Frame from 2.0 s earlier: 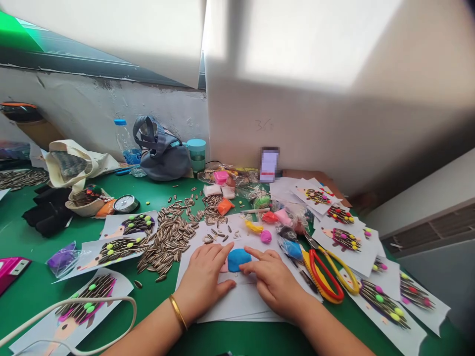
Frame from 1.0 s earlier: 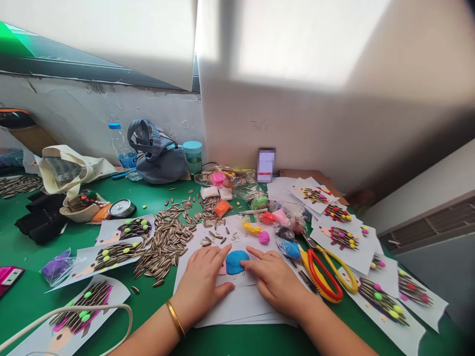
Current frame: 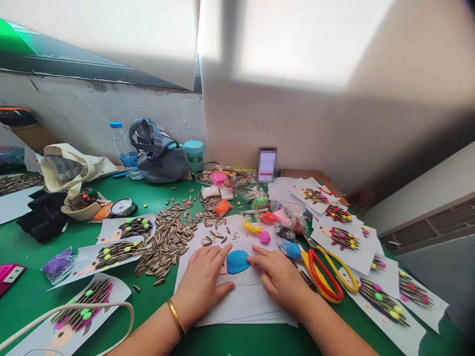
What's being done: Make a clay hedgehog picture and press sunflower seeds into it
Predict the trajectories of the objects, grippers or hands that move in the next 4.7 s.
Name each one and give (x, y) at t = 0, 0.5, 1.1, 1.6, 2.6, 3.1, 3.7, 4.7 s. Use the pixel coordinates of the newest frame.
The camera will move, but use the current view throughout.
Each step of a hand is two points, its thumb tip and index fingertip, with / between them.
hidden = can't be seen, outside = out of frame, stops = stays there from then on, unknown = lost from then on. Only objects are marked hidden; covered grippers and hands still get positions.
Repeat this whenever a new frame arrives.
right hand: (266, 272)/(250, 262) (265, 268)/(249, 254) (262, 268)/(246, 255) (260, 271)/(241, 256) (252, 280)/(233, 264) (250, 284)/(232, 273) (248, 280)/(230, 265) (248, 282)/(229, 269)

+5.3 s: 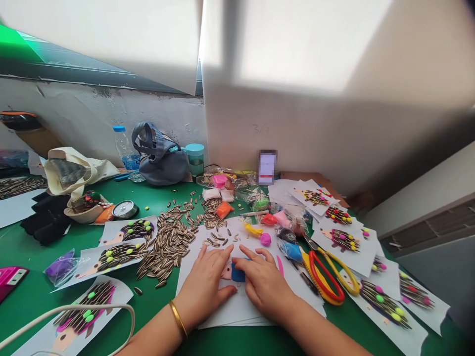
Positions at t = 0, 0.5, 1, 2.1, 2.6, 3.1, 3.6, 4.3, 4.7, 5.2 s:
left hand: (228, 284)/(236, 247) (229, 283)/(236, 247) (228, 286)/(236, 248) (224, 276)/(221, 288) (223, 266)/(231, 260) (230, 288)/(239, 256) (230, 289)/(242, 272) (230, 288)/(241, 251) stops
right hand: (249, 281)/(233, 267) (253, 277)/(238, 263) (253, 276)/(239, 262) (250, 271)/(240, 261) (261, 264)/(251, 260) (256, 273)/(248, 274) (255, 279)/(247, 282) (253, 287)/(244, 286) (252, 286)/(242, 281) (255, 281)/(243, 266)

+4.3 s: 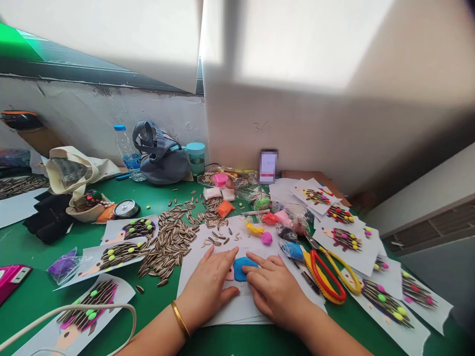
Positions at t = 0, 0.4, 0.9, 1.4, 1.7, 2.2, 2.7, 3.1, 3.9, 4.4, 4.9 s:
right hand: (255, 286)/(245, 284) (254, 284)/(243, 279) (257, 280)/(244, 265) (260, 276)/(247, 261) (255, 284)/(241, 267) (251, 288)/(236, 272) (249, 289)/(235, 269) (252, 283)/(239, 264) (259, 285)/(244, 277) (252, 292)/(238, 281) (251, 294)/(236, 281)

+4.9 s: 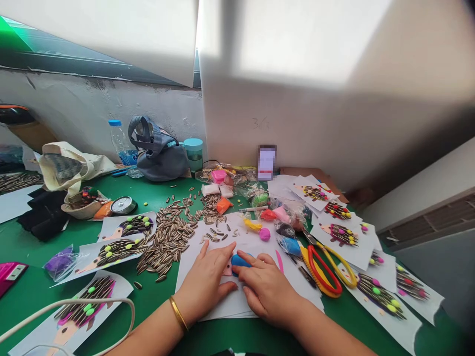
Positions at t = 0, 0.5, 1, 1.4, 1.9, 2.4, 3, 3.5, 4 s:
right hand: (248, 289)/(234, 277) (249, 290)/(235, 284) (248, 294)/(230, 284) (249, 291)/(235, 289) (248, 292)/(233, 287) (250, 292)/(234, 284) (266, 279)/(249, 272) (258, 293)/(244, 289) (267, 287)/(250, 279)

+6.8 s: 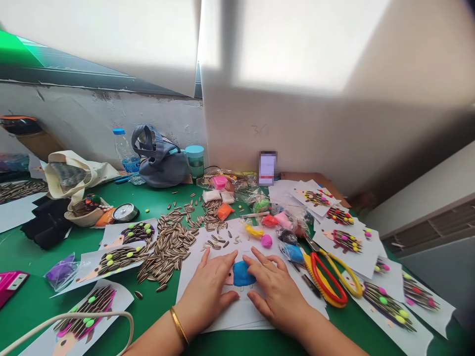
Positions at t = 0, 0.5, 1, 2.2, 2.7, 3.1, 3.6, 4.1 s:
right hand: (250, 293)/(243, 270) (243, 297)/(239, 271) (236, 312)/(232, 280) (238, 312)/(232, 278) (238, 313)/(231, 280) (240, 307)/(236, 280) (248, 297)/(240, 291) (241, 301)/(236, 288)

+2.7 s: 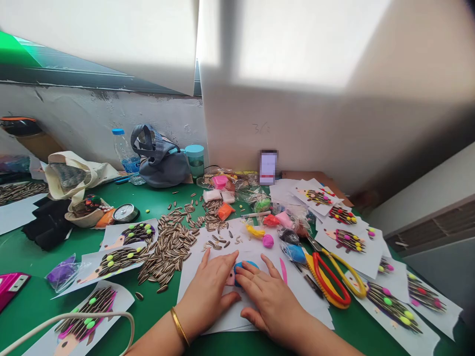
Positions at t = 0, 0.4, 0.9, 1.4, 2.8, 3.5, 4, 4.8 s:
left hand: (231, 291)/(241, 255) (230, 291)/(241, 255) (232, 292)/(241, 255) (232, 290)/(241, 255) (232, 292)/(240, 252) (233, 294)/(242, 253) (232, 293)/(244, 258) (236, 290)/(251, 275)
right hand: (240, 315)/(233, 281) (242, 308)/(237, 281) (250, 298)/(242, 293) (243, 302)/(237, 289) (247, 283)/(239, 277) (267, 269)/(256, 260) (261, 278)/(248, 269) (261, 303)/(248, 275)

